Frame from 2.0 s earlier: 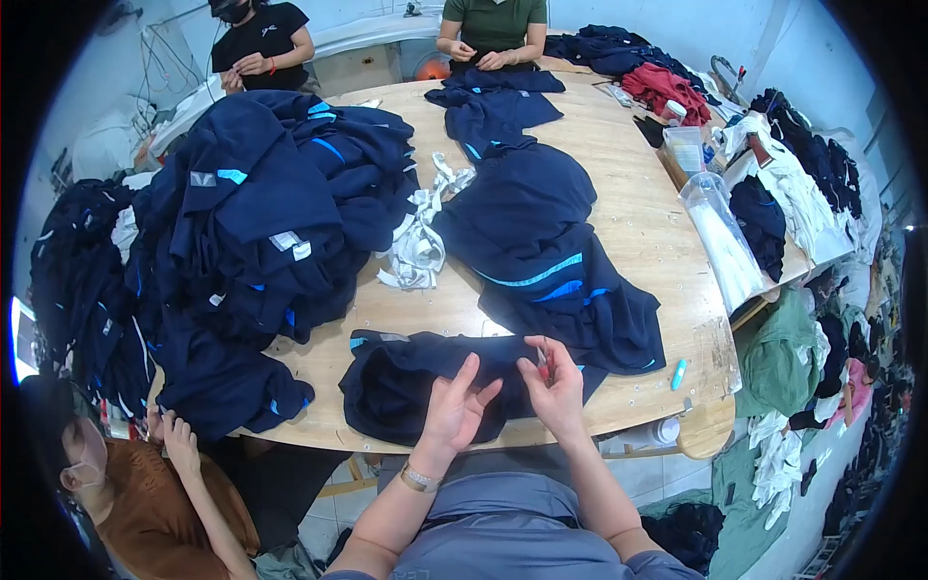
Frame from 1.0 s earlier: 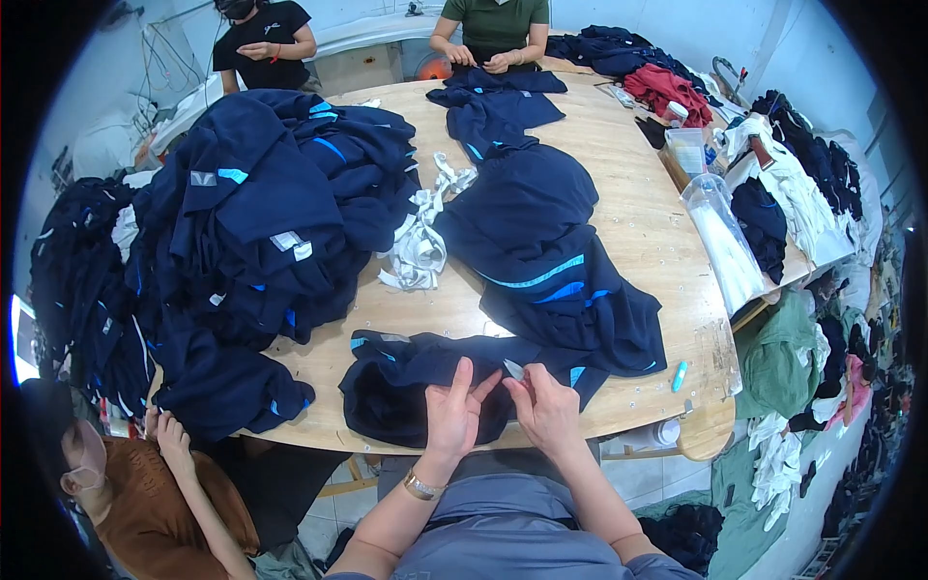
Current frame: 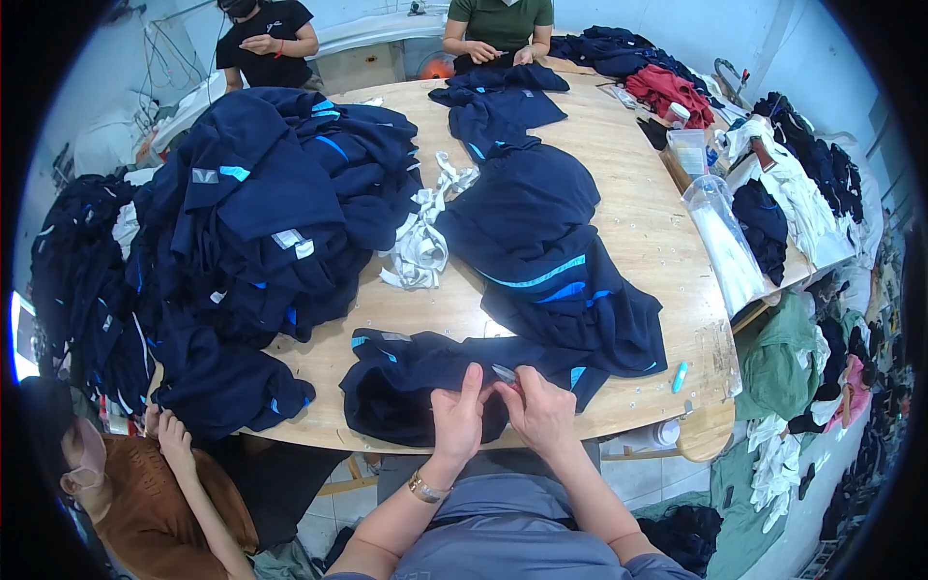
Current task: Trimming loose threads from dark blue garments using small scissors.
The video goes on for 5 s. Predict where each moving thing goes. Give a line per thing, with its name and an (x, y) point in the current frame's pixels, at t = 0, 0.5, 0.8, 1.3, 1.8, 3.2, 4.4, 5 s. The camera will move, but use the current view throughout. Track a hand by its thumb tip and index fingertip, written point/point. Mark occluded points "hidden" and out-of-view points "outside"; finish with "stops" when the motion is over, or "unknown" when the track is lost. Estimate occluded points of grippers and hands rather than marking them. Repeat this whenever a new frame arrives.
red-handled thread snips: (509, 377) (516, 385) (548, 367) (524, 379) (513, 375) (530, 371) (519, 391) (607, 368)
left hand: (470, 370)/(487, 370) (449, 376)/(487, 362) (488, 372)/(500, 386) (476, 362)/(480, 352) (476, 366)/(472, 354) (462, 387)/(464, 377) (406, 351)/(427, 350) (431, 381)/(412, 356)
right hand: (498, 385)/(518, 382) (508, 376)/(519, 361) (522, 363)/(524, 364) (511, 387)/(525, 376) (505, 383)/(523, 378) (506, 390)/(506, 373) (520, 396)/(516, 371) (594, 359)/(593, 345)

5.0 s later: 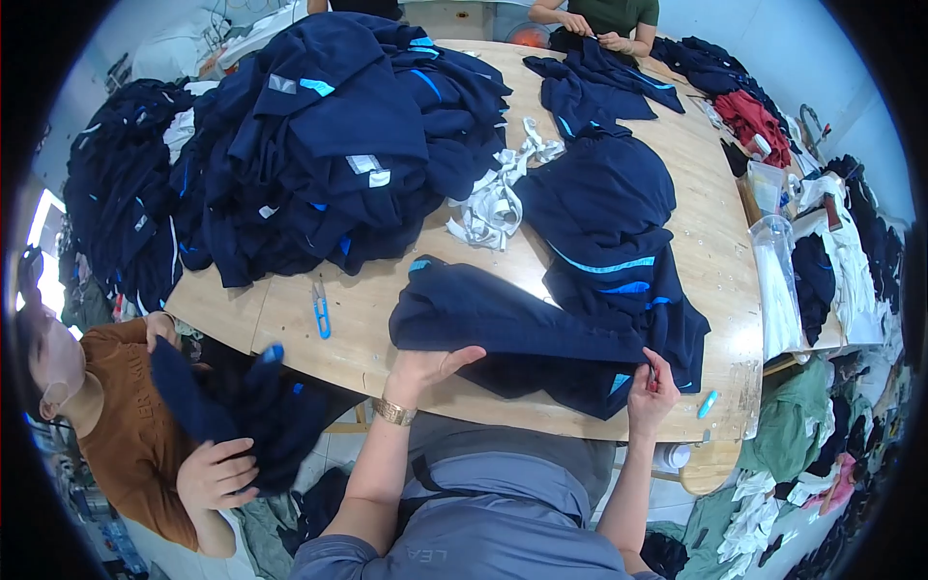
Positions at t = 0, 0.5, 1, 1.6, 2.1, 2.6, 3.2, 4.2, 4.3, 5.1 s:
navy garment with light blue trim: (505, 333) (508, 336) (518, 335) (521, 328) (521, 326) (520, 326) (516, 326) (528, 355) (526, 355) (517, 358)
red-handled thread snips: (652, 377) (619, 374) (593, 357) (540, 345) (553, 347) (565, 350) (548, 352) (612, 319) (610, 321) (570, 319)
left hand: (485, 346)/(468, 315) (448, 315)/(479, 316) (487, 320)/(513, 314) (497, 324)/(516, 318) (499, 328)/(507, 317) (462, 317)/(519, 307) (451, 316)/(495, 298) (478, 305)/(501, 305) (476, 307)/(497, 302) (523, 358)/(516, 328)
right hand: (642, 364)/(646, 351) (614, 373)/(616, 362) (559, 350)/(570, 337) (526, 355)/(549, 351) unknown

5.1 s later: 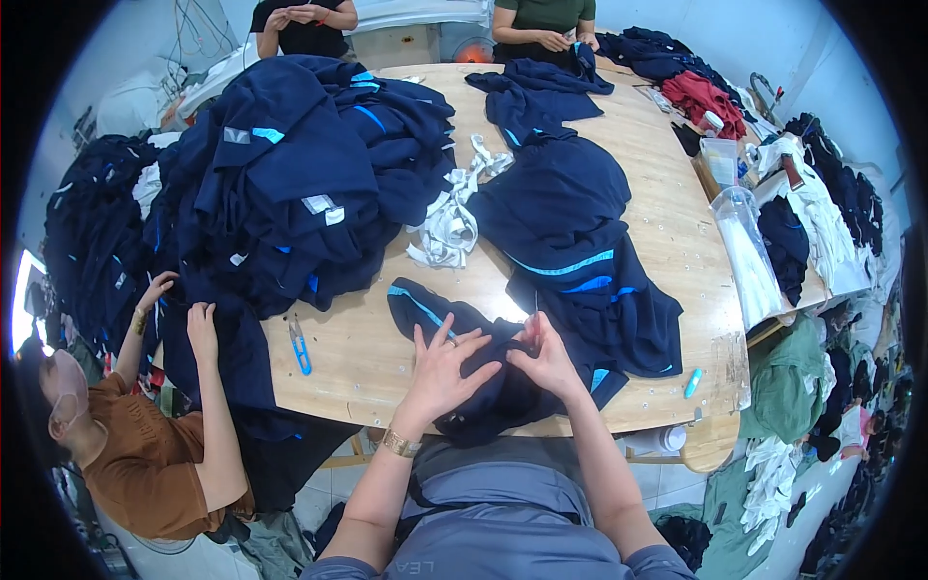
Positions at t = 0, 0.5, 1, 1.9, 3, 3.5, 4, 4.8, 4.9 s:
red-handled thread snips: (536, 325) (556, 316) (529, 334) (528, 358) (538, 348) (594, 314) (590, 326) (526, 363) (534, 361)
left hand: (495, 368)/(486, 341) (488, 369)/(480, 349) (500, 376)/(493, 358) (491, 372)/(492, 368) (496, 380)/(491, 375) (483, 375)/(473, 359) (480, 379)/(468, 354) (491, 351)/(485, 352) (497, 348)/(492, 347)
right hand: (508, 356)/(526, 336) (513, 338)/(542, 331) (500, 350)/(525, 341) (522, 369)/(547, 364) (509, 365)/(518, 335) (560, 318)/(553, 328) (562, 324)/(557, 332) (512, 378)/(509, 349) (510, 376)/(509, 351)

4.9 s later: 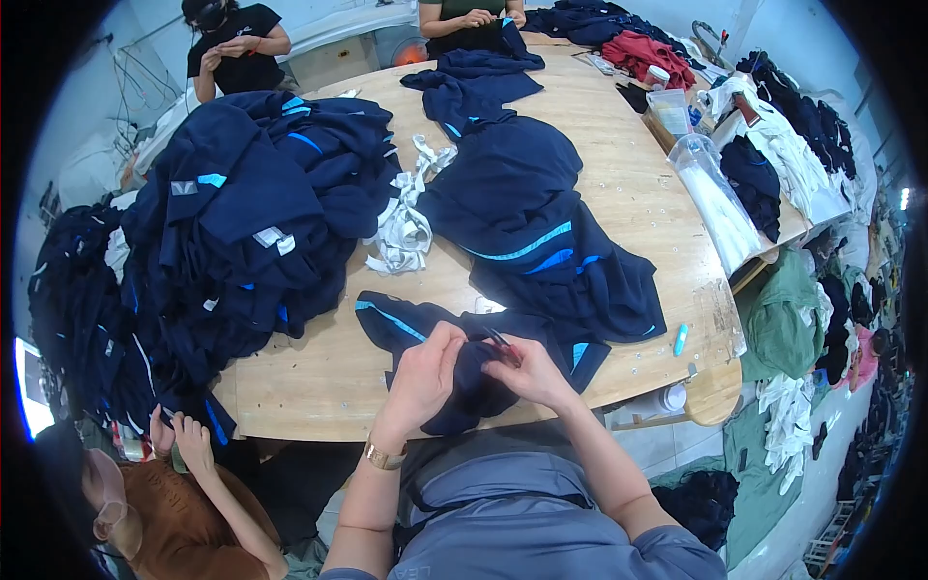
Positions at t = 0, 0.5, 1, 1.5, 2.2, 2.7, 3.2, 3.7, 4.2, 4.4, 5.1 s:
red-handled thread snips: (505, 349) (522, 332) (491, 350) (499, 341) (492, 346) (525, 308) (536, 307) (550, 301) (564, 295) (562, 295) (501, 314)
left hand: (459, 345)/(455, 345) (469, 359)/(460, 344) (468, 369)/(462, 348) (476, 363)/(463, 347) (473, 365)/(469, 350) (461, 360)/(460, 345) (433, 349)/(437, 334) (472, 372)/(469, 353) (423, 347)/(420, 324) (427, 346)/(435, 320) (461, 358)/(465, 342)
right hand: (483, 369)/(478, 344) (514, 339)/(515, 345) (485, 364)/(511, 355) (494, 356)/(518, 346) (490, 363)/(515, 345) (506, 326)/(525, 327) (509, 341)/(523, 323) (520, 323)/(540, 311) (544, 306)/(556, 313) (525, 311)/(547, 306) (480, 329)/(495, 318)

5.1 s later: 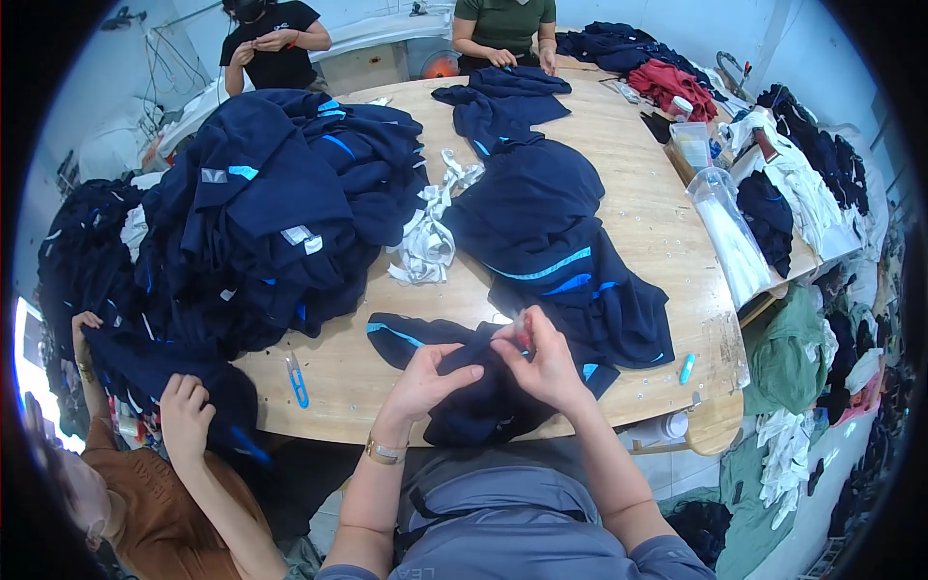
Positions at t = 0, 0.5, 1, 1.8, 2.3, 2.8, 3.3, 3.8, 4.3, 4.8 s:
red-handled thread snips: (522, 331) (529, 326) (618, 297) (543, 343) (540, 340) (559, 409) (513, 366) (507, 369) (514, 366) (505, 370)
left hand: (480, 370)/(485, 355) (487, 365)/(485, 355) (477, 362)/(476, 354) (495, 369)/(482, 346) (499, 371)/(485, 359) (491, 361)/(478, 347) (492, 376)/(483, 358) stops
right hand: (501, 343)/(517, 334) (500, 351)/(530, 338) (579, 299)/(596, 309) (521, 362)/(538, 348) (504, 364)/(534, 351) (539, 458)/(560, 418) (507, 380)/(535, 371) stops

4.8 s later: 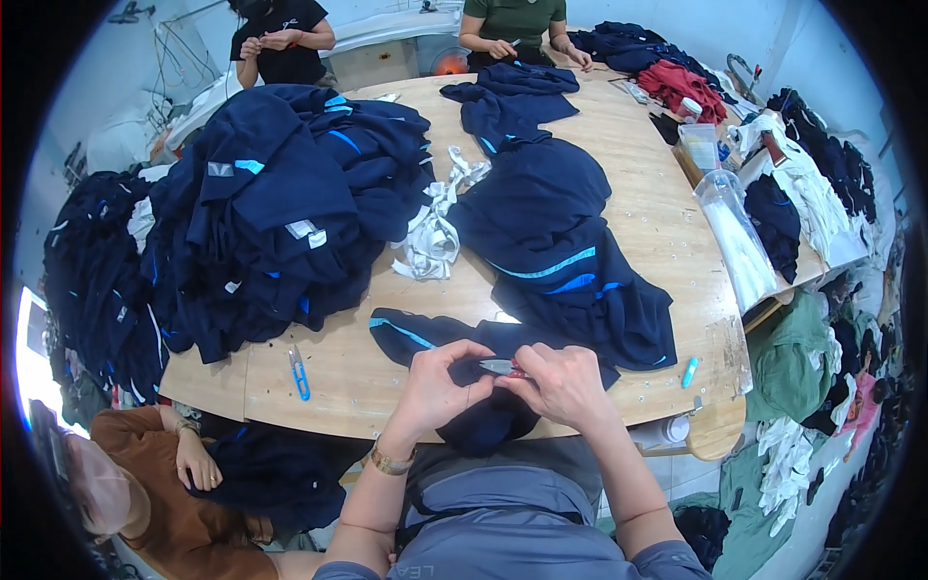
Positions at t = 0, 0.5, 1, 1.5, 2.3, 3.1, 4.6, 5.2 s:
red-handled thread snips: (506, 368) (525, 357) (513, 363) (511, 366) (557, 344) (550, 341) (562, 340) (547, 357)
left hand: (494, 379)/(488, 357) (497, 370)/(493, 357) (495, 373)/(500, 351) (493, 377)/(499, 344) (493, 372)/(498, 340) (512, 373)/(511, 338) (453, 360)/(460, 341) (445, 378)/(442, 346)
right hand: (504, 383)/(533, 372) (510, 375)/(537, 370) (500, 376)/(537, 380) (502, 379)/(538, 377) (534, 356)/(555, 357) (536, 346)/(531, 351) (530, 355)/(557, 351) (511, 385)/(533, 370)

